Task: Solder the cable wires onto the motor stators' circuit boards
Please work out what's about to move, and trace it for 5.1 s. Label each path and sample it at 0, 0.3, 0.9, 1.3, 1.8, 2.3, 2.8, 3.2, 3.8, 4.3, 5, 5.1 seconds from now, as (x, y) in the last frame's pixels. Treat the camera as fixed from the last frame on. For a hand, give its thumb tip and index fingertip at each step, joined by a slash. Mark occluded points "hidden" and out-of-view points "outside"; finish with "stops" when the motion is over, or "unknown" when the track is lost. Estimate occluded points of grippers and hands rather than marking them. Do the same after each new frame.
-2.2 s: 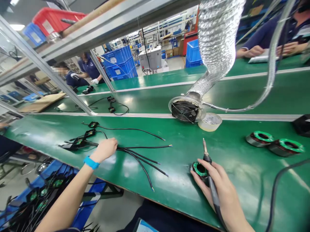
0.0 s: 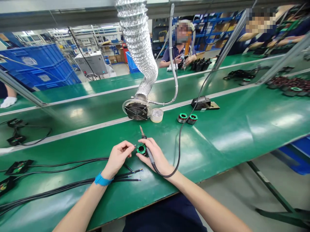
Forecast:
soldering iron: (149, 151) (148, 147) (145, 151) (150, 150) (147, 153) (155, 158) (171, 164) (172, 164) (171, 161) (172, 164) stops
motor stator with green circuit board: (141, 150) (145, 148) (140, 151) (143, 149) (141, 153) (140, 155) (140, 155) (140, 154) (140, 155) (140, 154) (139, 158) (139, 158)
black cable with controller box: (73, 162) (74, 163) (70, 164) (73, 163) (76, 162) (81, 161) (81, 159) (81, 159) (80, 160) stops
left hand: (135, 146)/(133, 150) (136, 147)/(135, 151) (130, 144)/(129, 149) (131, 144)/(130, 147) (136, 148)/(135, 153) (138, 152)/(138, 156) (137, 151)/(137, 156) (137, 152)/(136, 157) stops
right hand: (139, 153)/(138, 142) (139, 146)/(138, 140) (134, 148)/(136, 145) (140, 152)/(139, 143) (137, 160)/(139, 147) (146, 156)/(144, 149) (159, 155)/(152, 160) (160, 154)/(152, 160) (160, 152)/(152, 157) (161, 154)/(153, 160) stops

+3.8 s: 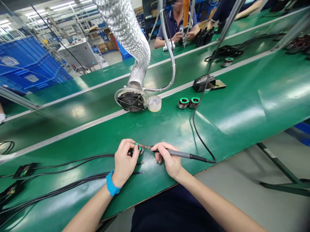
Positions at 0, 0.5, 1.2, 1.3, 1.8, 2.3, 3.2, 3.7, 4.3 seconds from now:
soldering iron: (172, 152) (173, 156) (173, 156) (172, 155) (170, 149) (187, 131) (180, 124) (178, 125) (175, 126)
motor stator with green circuit board: (139, 149) (142, 150) (142, 154) (141, 154) (144, 154) (153, 154) (84, 119) (59, 106) (59, 106)
motor stator with green circuit board: (183, 103) (183, 103) (183, 103) (183, 103) (183, 103) (183, 103) (174, 123) (172, 125) (170, 127)
black cable with controller box: (75, 161) (75, 161) (76, 161) (75, 161) (75, 161) (75, 163) (72, 156) (66, 140) (74, 141)
left hand: (136, 146)/(136, 151) (136, 146)/(136, 152) (137, 148)/(136, 153) (137, 148)/(136, 153) (137, 148)/(136, 153) (136, 148)/(135, 154) (120, 120)/(116, 118) (106, 104)/(100, 100) (49, 132)/(41, 132)
right hand: (159, 145)/(152, 150) (160, 147)/(152, 153) (161, 147)/(153, 155) (159, 147)/(151, 155) (161, 142)/(154, 150) (182, 121)/(176, 120) (174, 130)/(171, 120) unknown

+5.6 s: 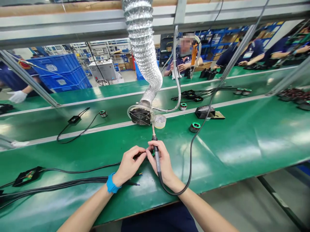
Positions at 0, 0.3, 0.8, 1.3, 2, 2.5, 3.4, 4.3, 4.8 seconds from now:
soldering iron: (156, 153) (158, 154) (153, 160) (156, 161) (172, 168) (169, 170) (169, 170) (174, 172) (167, 165)
left hand: (145, 153)/(147, 155) (144, 154)/(144, 158) (144, 154)/(141, 159) (143, 155)/(139, 160) (136, 157)/(134, 161) (136, 157)/(134, 162) (138, 158)/(133, 163) (140, 152)/(137, 156) (142, 156)/(141, 161)
right hand: (148, 151)/(148, 144) (146, 152)/(150, 145) (145, 156)/(147, 155) (144, 155)/(150, 152) (167, 157)/(157, 163) (167, 162)/(158, 172) (166, 164)/(159, 175) (171, 164)/(161, 171) (159, 156)/(153, 156)

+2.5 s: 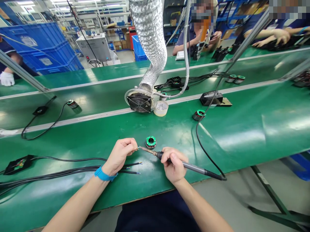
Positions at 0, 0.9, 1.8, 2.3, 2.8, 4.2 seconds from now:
soldering iron: (173, 162) (173, 162) (179, 163) (171, 156) (174, 167) (168, 162)
left hand: (137, 147)/(135, 152) (138, 149)/(133, 153) (141, 142)/(138, 146) (143, 146)/(141, 150) (140, 150)/(140, 153) (140, 149)/(139, 153)
right hand: (171, 153)/(160, 163) (170, 155)/(161, 166) (175, 155)/(164, 162) (163, 147)/(155, 146) (163, 157)/(156, 167) (156, 152)/(153, 164)

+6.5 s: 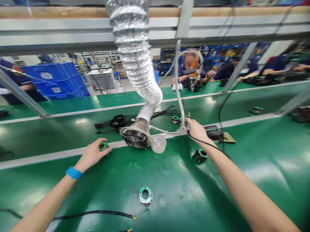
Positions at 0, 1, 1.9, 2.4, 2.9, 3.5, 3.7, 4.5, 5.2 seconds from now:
soldering iron: (188, 127) (168, 123) (183, 147) (201, 175) (192, 189) (158, 200) (148, 194) (155, 191) (150, 184)
motor stator with green circuit board: (104, 147) (139, 178) (139, 178) (139, 178) (139, 178) (139, 178) (139, 178) (139, 178) (142, 178)
motor stator with green circuit board: (175, 120) hidden hidden (188, 175) (184, 180) stops
motor stator with green circuit board: (183, 121) hidden hidden (197, 180) (196, 187) (196, 197) stops
bundle of black cables with controller boxes: (126, 120) (126, 120) (102, 127) (49, 171) (51, 163) (51, 198) (55, 212) (56, 206) (64, 195)
black cable with controller box: hidden hidden hidden hidden hidden hidden hidden (67, 180) (72, 187)
left hand: (110, 149)/(106, 143) (90, 144)/(90, 135) (75, 135)/(75, 135) outside (96, 144)/(95, 142) (93, 185)/(91, 186) (85, 172)/(82, 179) (105, 166)/(106, 169) (32, 177)/(32, 172)
right hand: (183, 126)/(184, 121) (164, 122)/(163, 118) unknown

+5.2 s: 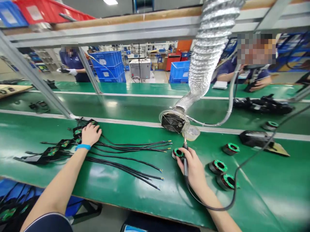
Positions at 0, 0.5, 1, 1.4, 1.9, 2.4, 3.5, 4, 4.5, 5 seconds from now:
soldering iron: (186, 159) (181, 156) (183, 160) (178, 161) (171, 162) (171, 164) (193, 186) (200, 185) (197, 185) (200, 186)
motor stator with green circuit board: (178, 154) (177, 154) (179, 157) (173, 159) (165, 160) (163, 161) (161, 160) stops
bundle of black cables with controller boxes: (116, 147) (111, 148) (106, 151) stops
black cable with controller box: (121, 144) (116, 139) (117, 142) (116, 143) (116, 143) (118, 142) stops
left hand: (101, 129)/(100, 127) (129, 142)/(123, 148) (159, 153)/(157, 154) (162, 144)/(160, 146) (159, 152)/(155, 154) (162, 157)/(161, 160) stops
right hand: (179, 156)/(179, 150) (177, 155)/(175, 149) (182, 164)/(177, 154) (172, 162)/(172, 153) (160, 163)/(165, 152) (161, 165)/(164, 153) (184, 171)/(174, 173) (194, 171)/(181, 172) (187, 170)/(176, 172) (193, 172)/(180, 173)

